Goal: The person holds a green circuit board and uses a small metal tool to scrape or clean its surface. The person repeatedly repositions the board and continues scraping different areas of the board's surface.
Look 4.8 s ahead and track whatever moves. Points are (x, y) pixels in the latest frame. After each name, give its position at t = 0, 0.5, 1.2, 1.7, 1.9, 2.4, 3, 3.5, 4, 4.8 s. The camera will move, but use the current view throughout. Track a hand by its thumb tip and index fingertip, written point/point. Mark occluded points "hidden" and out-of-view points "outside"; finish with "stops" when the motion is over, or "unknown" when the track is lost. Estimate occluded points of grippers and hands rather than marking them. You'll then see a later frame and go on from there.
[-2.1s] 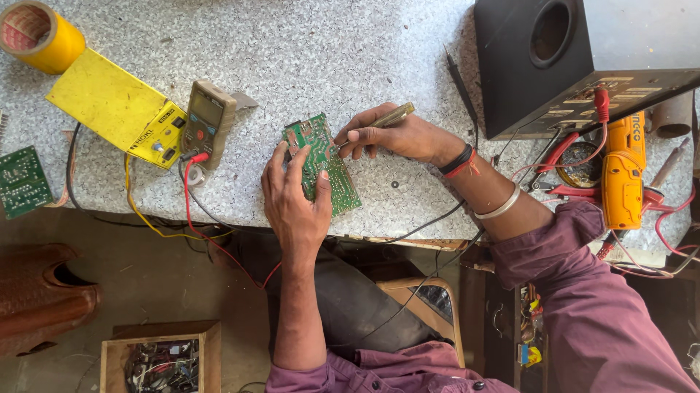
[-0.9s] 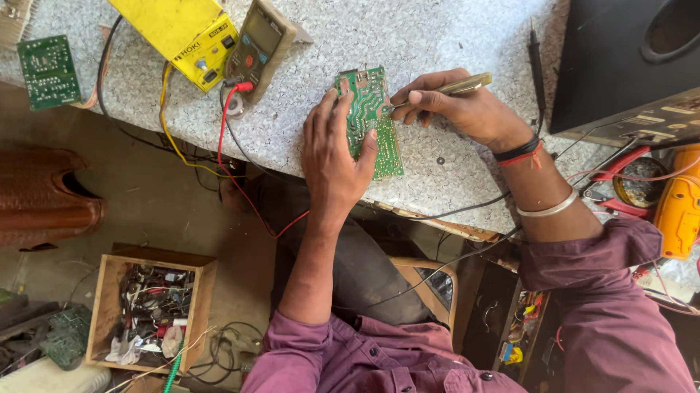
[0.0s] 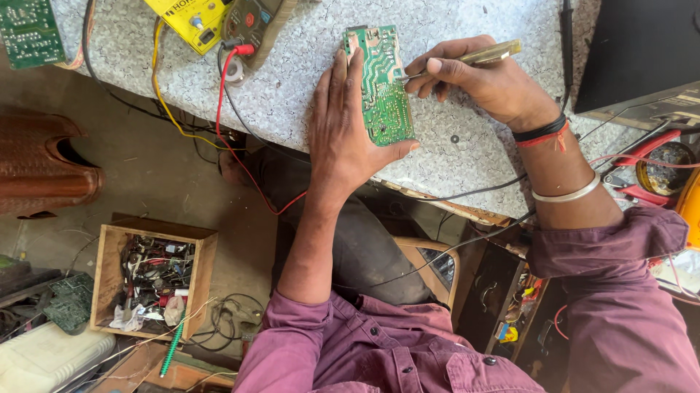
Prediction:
left hand: (415, 149)/(355, 51) (416, 149)/(368, 61) stops
right hand: (430, 66)/(410, 73) (429, 67)/(411, 74) (429, 64)/(414, 73) (430, 60)/(416, 70) (428, 63)/(413, 73) (424, 68)/(413, 77) (422, 77)/(413, 76) (428, 86)/(411, 77) (426, 83)/(410, 77) (423, 81)/(409, 73)

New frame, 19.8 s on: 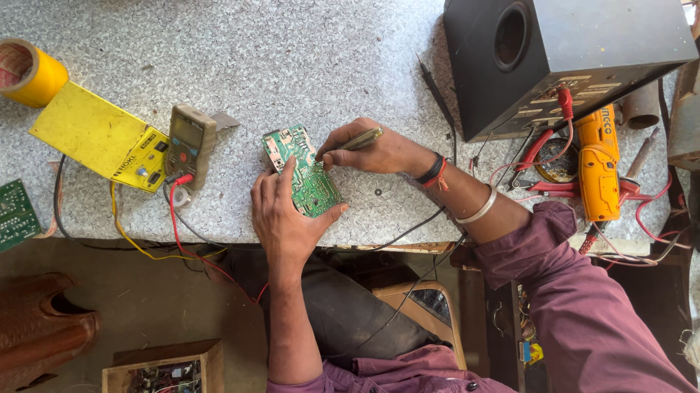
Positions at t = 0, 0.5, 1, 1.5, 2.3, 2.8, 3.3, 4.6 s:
left hand: (347, 208)/(293, 159) (347, 208)/(293, 160) (351, 220)/(294, 154) (345, 209)/(290, 157) (345, 208)/(308, 163) stops

